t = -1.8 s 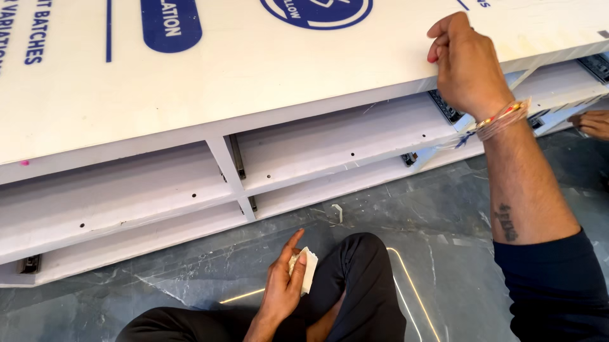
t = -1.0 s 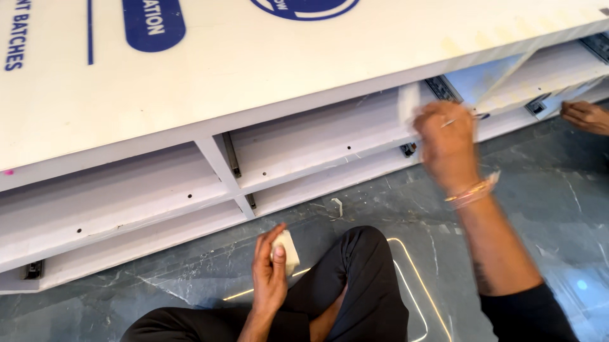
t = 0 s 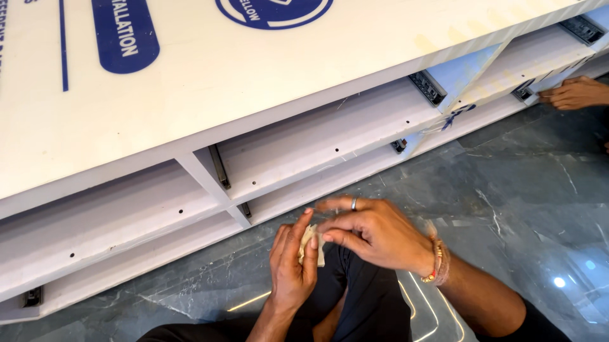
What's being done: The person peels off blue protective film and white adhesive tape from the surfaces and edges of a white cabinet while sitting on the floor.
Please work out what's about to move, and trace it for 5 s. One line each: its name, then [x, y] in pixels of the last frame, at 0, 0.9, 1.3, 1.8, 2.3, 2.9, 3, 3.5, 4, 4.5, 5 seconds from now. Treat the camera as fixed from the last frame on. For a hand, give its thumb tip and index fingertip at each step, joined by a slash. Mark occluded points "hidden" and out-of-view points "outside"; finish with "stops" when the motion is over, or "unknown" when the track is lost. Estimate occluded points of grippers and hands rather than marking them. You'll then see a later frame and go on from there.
crumpled wad of masking tape: [312, 247] [304, 270] [298, 266] [283, 236] [307, 261] [309, 267] [309, 267] [308, 268] [306, 269] [295, 265] [305, 249]
strip of masking tape: hidden [424, 59] [421, 76] [361, 166] hidden hidden hidden hidden hidden hidden hidden
strip of masking tape: hidden hidden hidden hidden hidden hidden hidden hidden hidden [448, 75] [318, 245]
left hand: [314, 236]/[308, 210] [305, 255]/[312, 246] [298, 254]/[305, 241] [269, 253]/[270, 212] [307, 250]/[308, 231] [311, 257]/[312, 239] [311, 256]/[312, 238] [310, 257]/[311, 239] [307, 258]/[308, 240] [297, 252]/[302, 239] [314, 250]/[310, 227]
right hand: [330, 237]/[324, 231] [421, 44]/[428, 39] [438, 76]/[436, 75] [345, 176]/[344, 174] [447, 95]/[424, 103] [465, 25]/[455, 24] [466, 30]/[455, 30] [464, 30]/[456, 32] [464, 28]/[462, 30] [470, 86]/[467, 88] [325, 242]/[313, 240]

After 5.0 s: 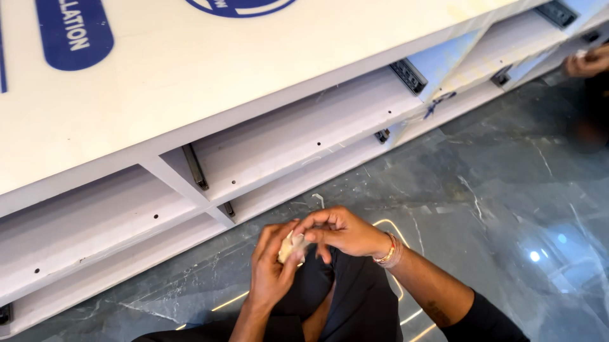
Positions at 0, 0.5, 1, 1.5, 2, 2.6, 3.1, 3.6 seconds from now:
crumpled wad of masking tape: [289, 247] [290, 238] [302, 257] [308, 279] [302, 277] [263, 243] [293, 256] [309, 262]
strip of masking tape: hidden hidden hidden hidden [455, 22] [345, 144] [307, 226] [312, 252]
left hand: [299, 248]/[294, 223] [314, 252]/[282, 210] [299, 245]/[305, 232] [298, 259]/[315, 260] [291, 259]/[309, 257] [247, 259]/[249, 221] [289, 248]/[291, 239] [318, 250]/[313, 237]
right hand: [310, 239]/[298, 236] [322, 237]/[302, 239] outside/[467, 16] [452, 1]/[450, 2] [473, 18]/[470, 20] [333, 164]/[335, 158] [317, 229]/[309, 226] [326, 254]/[313, 253]

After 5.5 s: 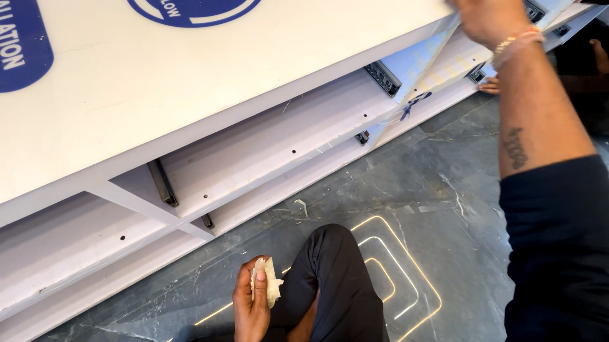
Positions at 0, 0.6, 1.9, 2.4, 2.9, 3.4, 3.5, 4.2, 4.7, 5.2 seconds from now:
crumpled wad of masking tape: [266, 281] [263, 271] [320, 326] outside [353, 330] [429, 241] [460, 225] [542, 170] [522, 156] [511, 156]
strip of masking tape: hidden hidden [335, 305] [333, 336] [374, 307] [438, 219] [468, 204] hidden hidden hidden
left hand: [260, 270]/[266, 260] [254, 267]/[259, 253] [303, 294]/[317, 309] [287, 315]/[312, 330] [339, 299]/[348, 278] [406, 219]/[422, 222] [434, 201]/[454, 207] [531, 152]/[526, 143] [500, 144]/[517, 142] [507, 137]/[507, 127]
right hand: outside [346, 147]/[353, 135] [356, 303]/[340, 298] [384, 338]/[373, 319] [504, 282]/[503, 278] [536, 288]/[556, 276] [543, 278]/[557, 261] [539, 156]/[538, 144] [481, 97]/[479, 100] [484, 93]/[480, 95]

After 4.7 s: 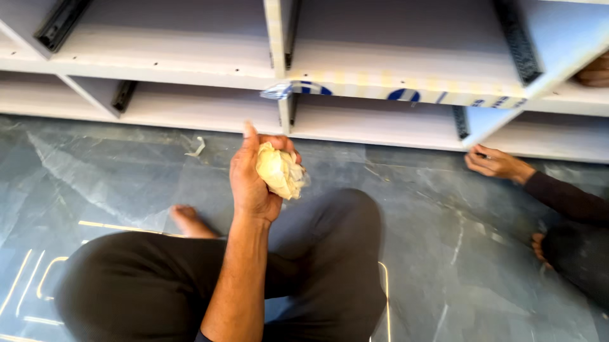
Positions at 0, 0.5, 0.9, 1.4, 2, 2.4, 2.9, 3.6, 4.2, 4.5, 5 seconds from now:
crumpled wad of masking tape: [280, 171] [331, 188] [257, 181] [267, 142] hidden hidden hidden hidden hidden hidden hidden
left hand: [239, 132]/[276, 148] [339, 163]/[354, 154] [268, 168]/[278, 155] [274, 132]/[277, 125] [288, 135]/[291, 126] [287, 138]/[290, 133] [287, 133]/[288, 132] [285, 133]/[285, 132] [286, 135]/[287, 134] [286, 138]/[289, 136] [290, 138]/[288, 132]
right hand: [472, 151]/[466, 152] [478, 148]/[470, 146] [484, 153]/[480, 142] [330, 177]/[329, 170] [325, 186]/[324, 179] [323, 188]/[324, 181] [323, 189]/[324, 181] [321, 191]/[323, 183] [322, 193]/[324, 186] [321, 192]/[324, 184] [319, 190]/[320, 182]

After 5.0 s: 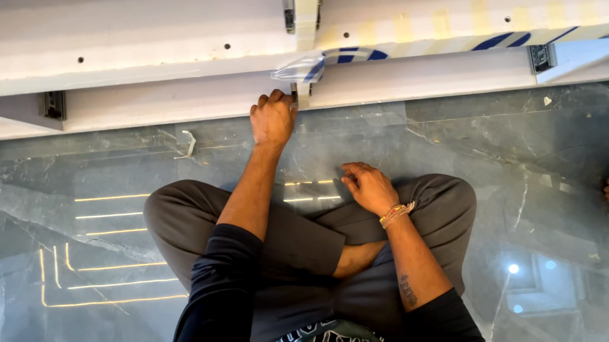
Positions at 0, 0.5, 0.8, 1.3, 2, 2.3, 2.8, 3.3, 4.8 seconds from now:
crumpled wad of masking tape: hidden hidden hidden hidden hidden hidden [367, 159] [336, 179] [305, 157]
strip of masking tape: hidden hidden hidden [299, 95] [296, 101] [319, 116] [376, 120] [371, 165] hidden
left hand: [293, 110]/[289, 102] [297, 114]/[292, 116] [302, 112]/[284, 91] [300, 109]/[292, 108] [300, 114]/[291, 116] [325, 109]/[317, 111] [362, 128]/[362, 130] [336, 149]/[341, 141] [301, 133]/[300, 137]
right hand: [344, 180]/[343, 167] [342, 180]/[342, 170] [343, 181]/[343, 172] [343, 181]/[343, 172] [342, 179]/[343, 169] [341, 184]/[341, 174] [363, 164]/[360, 154] [386, 155]/[383, 151] [314, 86]/[314, 82]

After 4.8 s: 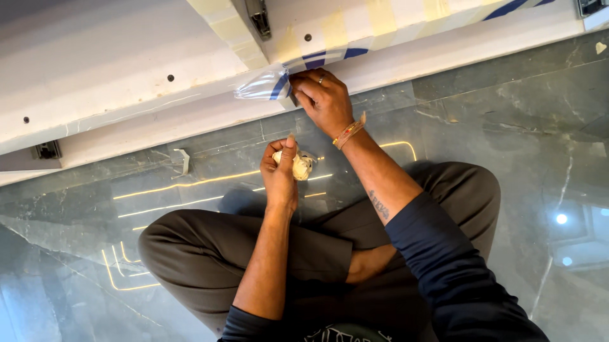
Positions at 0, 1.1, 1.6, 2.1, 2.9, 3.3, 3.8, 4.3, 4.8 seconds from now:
crumpled wad of masking tape: [298, 164] [191, 143] [257, 160] [257, 156] [206, 142] [194, 136] [269, 161] [267, 155] [265, 154]
strip of masking tape: hidden hidden hidden hidden [275, 102] [232, 176] hidden hidden hidden
left hand: [289, 140]/[291, 143] [178, 128]/[185, 121] [259, 134]/[257, 139] [256, 126]/[258, 137] [206, 122]/[198, 128] [192, 126]/[185, 119] [276, 132]/[268, 138] [272, 126]/[267, 135] [270, 127]/[265, 136]
right hand: [295, 87]/[294, 83] [248, 170]/[247, 152] [298, 135]/[289, 117] [300, 80]/[299, 71] [277, 118]/[273, 115] [244, 172]/[243, 174] [321, 114]/[316, 109] [309, 90]/[307, 83] [305, 94]/[304, 87]

